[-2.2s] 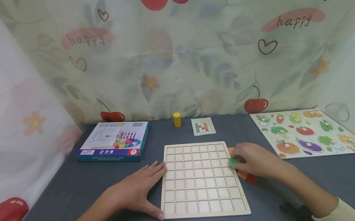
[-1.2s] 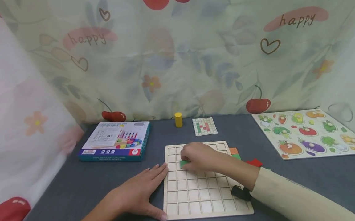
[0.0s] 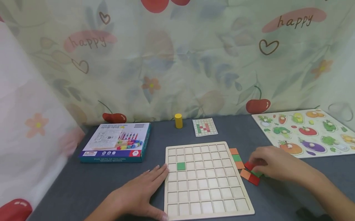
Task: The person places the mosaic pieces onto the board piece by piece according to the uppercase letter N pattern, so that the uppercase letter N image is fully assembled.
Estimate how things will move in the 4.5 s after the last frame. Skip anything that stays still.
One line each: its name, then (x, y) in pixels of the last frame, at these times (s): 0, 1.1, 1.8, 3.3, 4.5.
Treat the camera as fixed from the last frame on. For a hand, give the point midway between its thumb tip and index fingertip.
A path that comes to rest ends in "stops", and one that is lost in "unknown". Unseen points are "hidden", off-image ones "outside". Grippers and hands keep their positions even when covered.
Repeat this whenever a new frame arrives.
green square tile: hidden (262, 171) (226, 168) (181, 175) (181, 175)
right hand: (246, 167) (256, 172) (224, 167) (188, 176) (236, 159)

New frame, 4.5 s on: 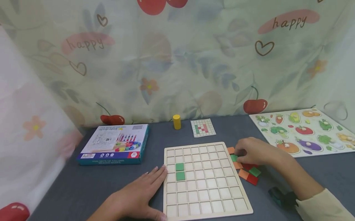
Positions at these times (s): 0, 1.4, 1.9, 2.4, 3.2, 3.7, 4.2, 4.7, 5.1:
green square tile: (234, 158) (230, 155) (213, 166) (194, 176) (180, 186) stops
right hand: (234, 159) (228, 152) (212, 162) (195, 171) (183, 183) (194, 181) (234, 174) (250, 171) (253, 172)

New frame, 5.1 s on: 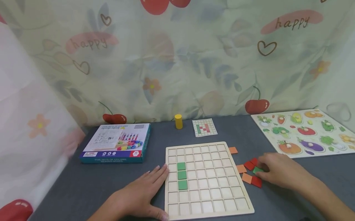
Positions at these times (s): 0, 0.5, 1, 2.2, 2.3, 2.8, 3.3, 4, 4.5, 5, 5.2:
green square tile: (258, 171) (256, 170) (242, 174) (185, 195) stops
red square tile: (249, 166) (249, 166) hidden hidden hidden hidden hidden (247, 163) (247, 162) (245, 161) (242, 160)
right hand: (255, 172) (250, 172) (239, 174) (188, 193) (185, 194) (188, 192) (229, 165) (241, 162) (242, 162) (242, 159) (238, 159)

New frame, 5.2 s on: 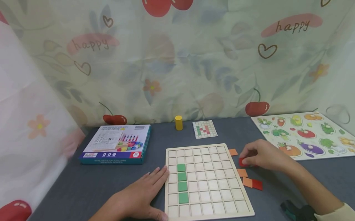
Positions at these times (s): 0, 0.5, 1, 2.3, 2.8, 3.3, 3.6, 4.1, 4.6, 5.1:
red square tile: (242, 162) (225, 165) (203, 172) (192, 176) stops
red square tile: hidden hidden (257, 162) (257, 162) (257, 162) (256, 162) (258, 164) (255, 162) (252, 163) (241, 166)
right hand: (238, 161) (222, 163) (203, 168) (201, 174) (241, 165) (252, 163) (253, 164) (251, 165) (248, 165) (237, 165)

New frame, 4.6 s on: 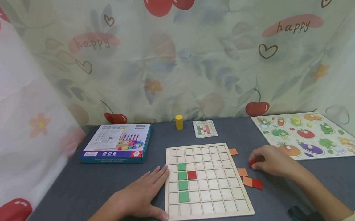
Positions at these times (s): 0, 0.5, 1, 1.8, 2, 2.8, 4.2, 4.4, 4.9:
red square tile: (252, 163) (242, 166) (225, 171) (203, 185) stops
red square tile: (257, 184) (257, 184) (257, 184) (257, 184) (257, 184) hidden (253, 180) (249, 179) (229, 187)
right hand: (248, 164) (237, 165) (222, 168) (201, 181) (202, 182) (242, 182) (248, 179) (244, 181) (224, 187)

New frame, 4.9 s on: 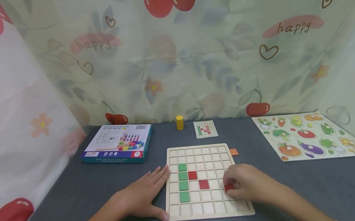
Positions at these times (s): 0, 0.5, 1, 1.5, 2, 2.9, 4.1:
red square tile: (229, 188) (215, 195) stops
orange square tile: hidden hidden hidden (245, 181) (246, 181) (232, 175) (213, 183)
right hand: (224, 187) (215, 195) (223, 184) (241, 179) (242, 178) (229, 171) (212, 183)

